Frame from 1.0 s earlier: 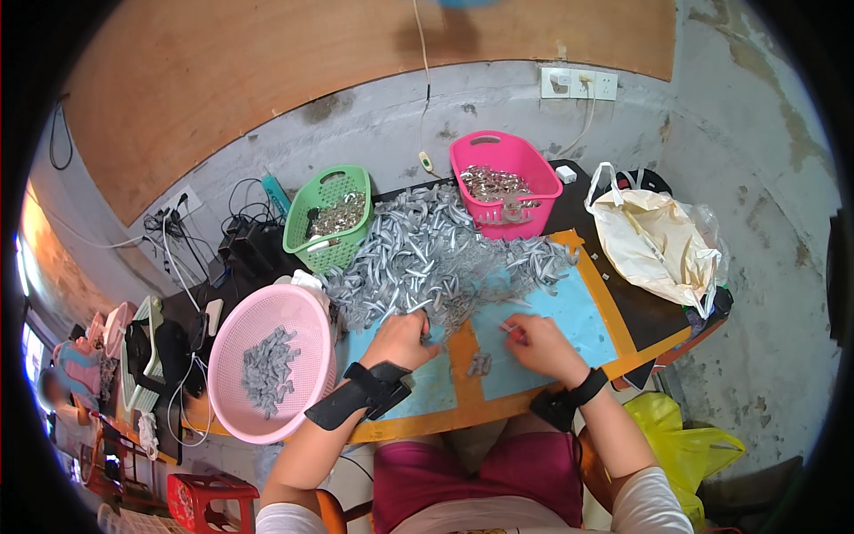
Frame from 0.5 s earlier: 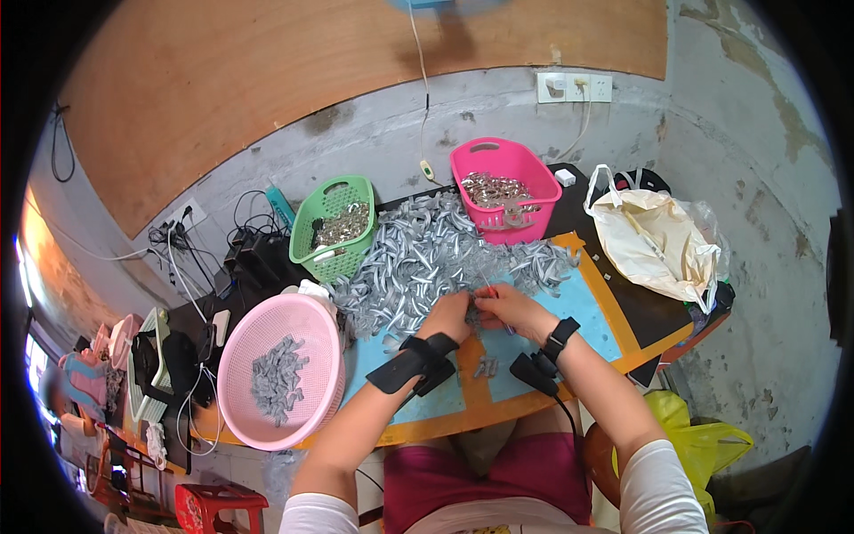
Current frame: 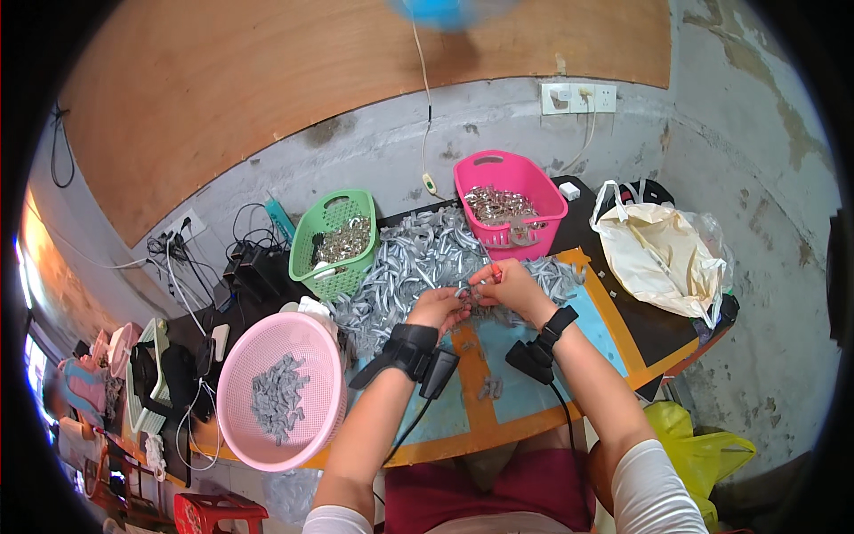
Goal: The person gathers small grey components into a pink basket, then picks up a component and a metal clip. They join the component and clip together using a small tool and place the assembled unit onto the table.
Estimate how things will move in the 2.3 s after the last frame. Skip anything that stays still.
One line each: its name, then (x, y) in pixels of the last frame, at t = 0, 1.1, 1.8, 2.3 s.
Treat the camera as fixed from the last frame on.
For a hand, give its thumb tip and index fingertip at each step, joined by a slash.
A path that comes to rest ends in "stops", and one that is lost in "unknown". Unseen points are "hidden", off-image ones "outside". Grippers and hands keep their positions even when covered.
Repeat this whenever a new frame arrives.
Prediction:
small red-handled tool: (495, 271) (478, 303) (485, 299) (481, 288)
left hand: (462, 302)/(467, 298) (453, 307)/(462, 314) (448, 308)/(451, 301) (443, 307)/(448, 298)
right hand: (478, 289)/(472, 283) (469, 312)/(451, 299) (474, 303)/(470, 299) (467, 294)/(470, 304)

